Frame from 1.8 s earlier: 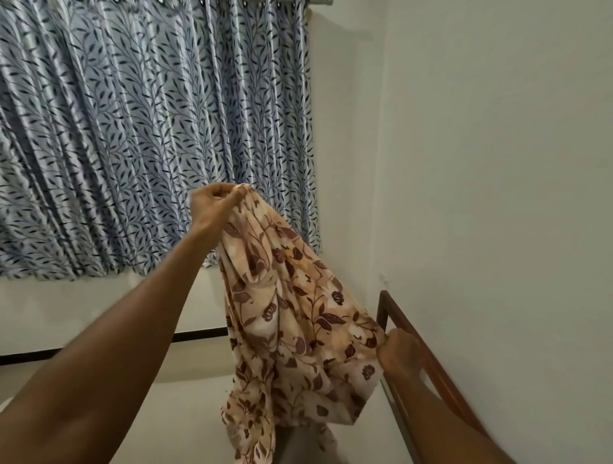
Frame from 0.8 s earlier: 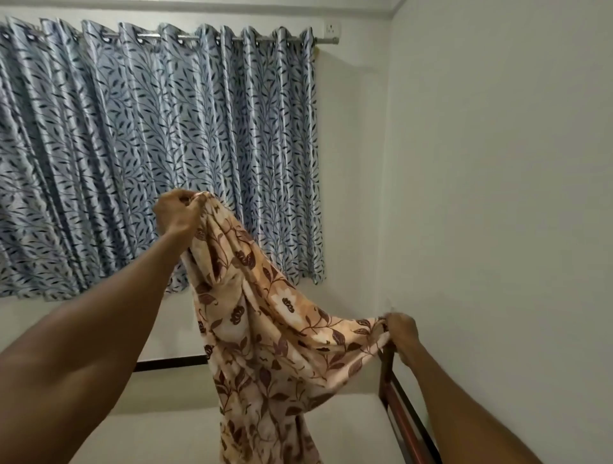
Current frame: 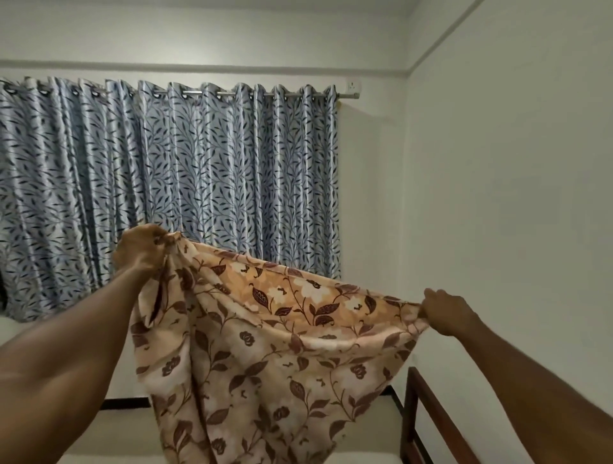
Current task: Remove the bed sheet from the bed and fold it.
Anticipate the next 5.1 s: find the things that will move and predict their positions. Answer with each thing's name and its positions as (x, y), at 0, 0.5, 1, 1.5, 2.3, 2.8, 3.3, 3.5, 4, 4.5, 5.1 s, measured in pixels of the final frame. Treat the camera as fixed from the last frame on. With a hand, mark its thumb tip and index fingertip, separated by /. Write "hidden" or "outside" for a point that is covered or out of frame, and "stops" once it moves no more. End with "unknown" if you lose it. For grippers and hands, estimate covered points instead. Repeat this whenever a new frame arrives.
peach floral bed sheet: (263, 354) (251, 353) (269, 353) (283, 393) outside outside outside outside outside outside (342, 444)
left hand: (174, 238)/(167, 234) (148, 238)/(143, 235) (157, 270)/(152, 270) (189, 311)/(182, 314) (234, 352)/(241, 361) (284, 380)/(289, 359) (303, 388)/(303, 353) (300, 386)/(302, 356) (305, 391)/(301, 353) (317, 393)/(312, 393) (330, 410)/(331, 435)
right hand: (431, 315)/(421, 314) (420, 329)/(432, 336) (440, 279)/(437, 274) (398, 291)/(402, 291) (329, 355)/(333, 355) (289, 383)/(290, 384) (297, 376)/(298, 369) (298, 378)/(300, 366) (306, 387)/(307, 379) (347, 372)/(338, 366) (391, 300)/(376, 293)

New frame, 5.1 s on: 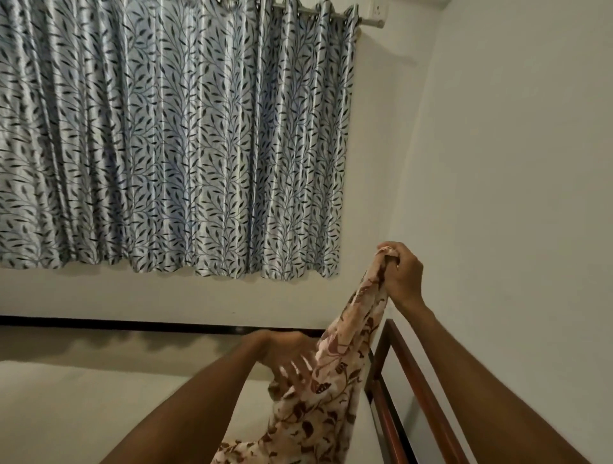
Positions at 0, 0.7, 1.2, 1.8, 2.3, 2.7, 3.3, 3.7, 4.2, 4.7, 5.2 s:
peach floral bed sheet: (326, 387) (327, 375) (328, 352) (325, 340) (316, 325) (300, 300) (294, 242) (299, 214) (316, 207) (319, 191) (314, 188)
left hand: (317, 355)/(314, 377) (302, 392)/(295, 361) (262, 323)/(263, 328) (257, 289)/(255, 296) (251, 257)/(248, 256) (225, 198)/(232, 202) (236, 102)/(232, 92) (194, 19)/(200, 20) (194, 5)/(203, 13) outside outside
right hand: (394, 257)/(380, 248) (402, 248)/(388, 235) (424, 251)/(412, 241) (436, 246)/(430, 244) (417, 226)/(405, 243) (408, 233)/(421, 237) (431, 117)/(440, 106) (459, 61)/(452, 63) (471, 59)/(461, 61) (487, 33)/(481, 47) (505, 21)/(488, 28)

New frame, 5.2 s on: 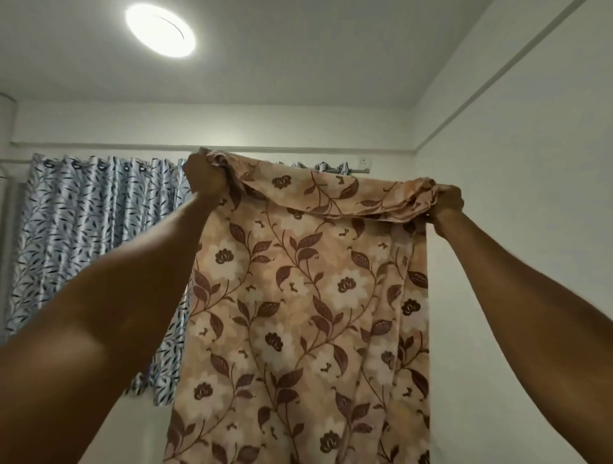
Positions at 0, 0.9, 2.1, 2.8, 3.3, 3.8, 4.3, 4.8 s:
peach floral bed sheet: (306, 325) (324, 313) (290, 415) outside outside outside outside outside
left hand: (213, 165)/(212, 163) (224, 155)/(221, 142) (151, 181)/(145, 195) (159, 267)/(161, 269) (207, 341)/(211, 342) (236, 402)/(238, 397) outside outside
right hand: (430, 193)/(421, 197) (433, 153)/(425, 150) (439, 181)/(446, 210) (415, 307)/(415, 300) (392, 355)/(383, 357) (374, 406)/(368, 406) outside outside

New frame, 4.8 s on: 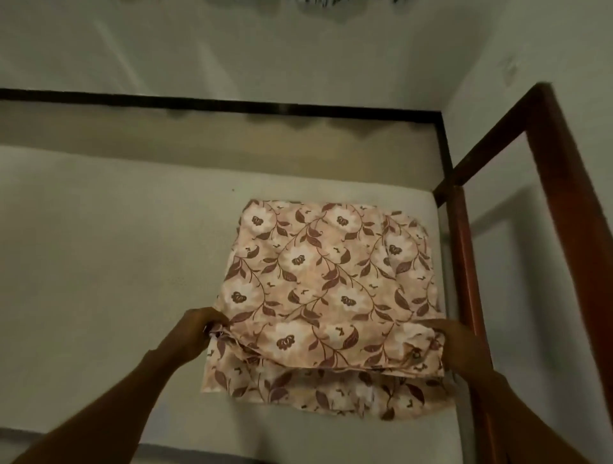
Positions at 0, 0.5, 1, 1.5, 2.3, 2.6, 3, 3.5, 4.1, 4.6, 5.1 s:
peach floral bed sheet: (328, 301) (324, 313) (325, 314) (327, 309) (320, 310) (318, 309) (311, 287) (300, 206) (300, 297) stops
left hand: (212, 335)/(226, 328) (221, 394)/(229, 383) (251, 372)/(247, 374) (244, 316)/(231, 313) (251, 289)/(249, 297) (248, 287)/(247, 296) (229, 256)/(233, 273) (194, 195)/(203, 201) (225, 326)/(225, 338) (234, 275)/(228, 289) (226, 270)/(234, 280)
right hand: (425, 338)/(411, 323) (418, 409)/(410, 390) (390, 369)/(388, 361) (391, 307)/(425, 310) (371, 287)/(385, 299) (372, 292)/(372, 295) (384, 255)/(380, 264) (395, 185)/(385, 188) (368, 322)/(380, 325) (358, 269)/(383, 278) (364, 265)/(375, 268)

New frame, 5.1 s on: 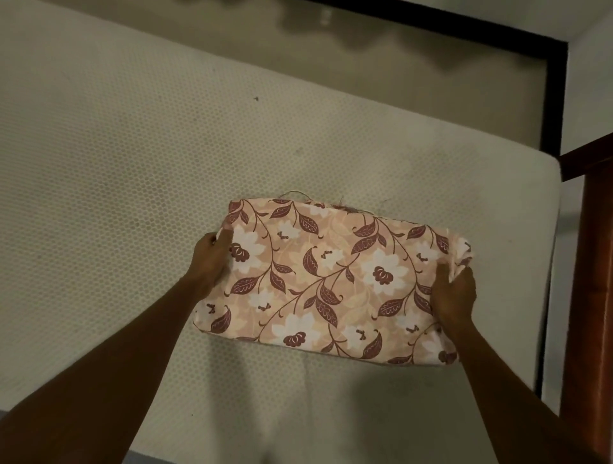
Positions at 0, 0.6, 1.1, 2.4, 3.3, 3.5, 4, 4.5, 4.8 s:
peach floral bed sheet: (333, 282) (333, 286) (327, 286) (309, 278) (314, 299) (313, 297) (316, 293) (312, 293) (310, 288)
left hand: (229, 225)/(239, 240) (219, 261)/(202, 258) (326, 343)/(337, 351) (210, 272)/(233, 255) (247, 314)/(252, 326) (256, 278)/(255, 286) (298, 308)/(287, 277) (287, 285)/(272, 251) (280, 257)/(276, 229)
right hand: (445, 258)/(453, 264) (426, 245)/(439, 224) (321, 230)/(340, 207) (377, 175)/(350, 206) (374, 295)/(375, 303) (368, 266)/(372, 270) (311, 308)/(313, 274) (331, 282)/(341, 249) (313, 251)/(316, 222)

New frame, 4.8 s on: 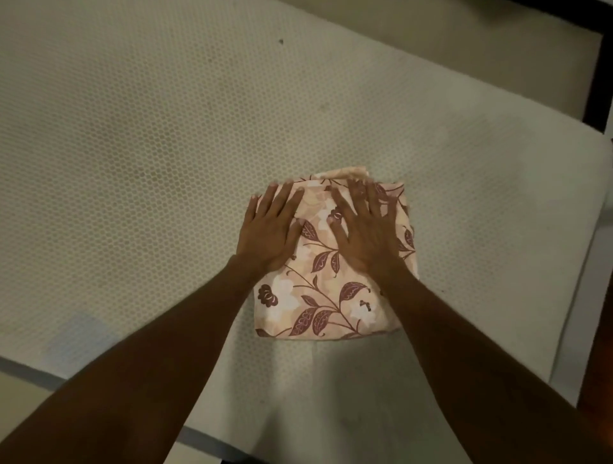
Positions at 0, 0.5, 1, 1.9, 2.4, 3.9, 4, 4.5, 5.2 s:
peach floral bed sheet: (328, 256) (330, 258) (330, 263) (331, 304) (323, 320) (321, 322) (324, 316) (319, 276) (316, 273)
left hand: (298, 220)/(295, 190) (273, 237)/(254, 217) (268, 241)/(275, 261) (267, 258)/(267, 276) (261, 283)/(260, 281) (271, 324)/(276, 275) (271, 310)/(266, 282) (268, 239)/(255, 234) (291, 271)/(281, 231)
right hand: (334, 217)/(340, 186) (376, 252)/(406, 230) (375, 241)/(393, 255) (400, 287)/(396, 286) (383, 298)/(413, 267) (369, 328)/(372, 300) (375, 313)/(379, 294) (377, 247)/(399, 236) (334, 265)/(357, 233)

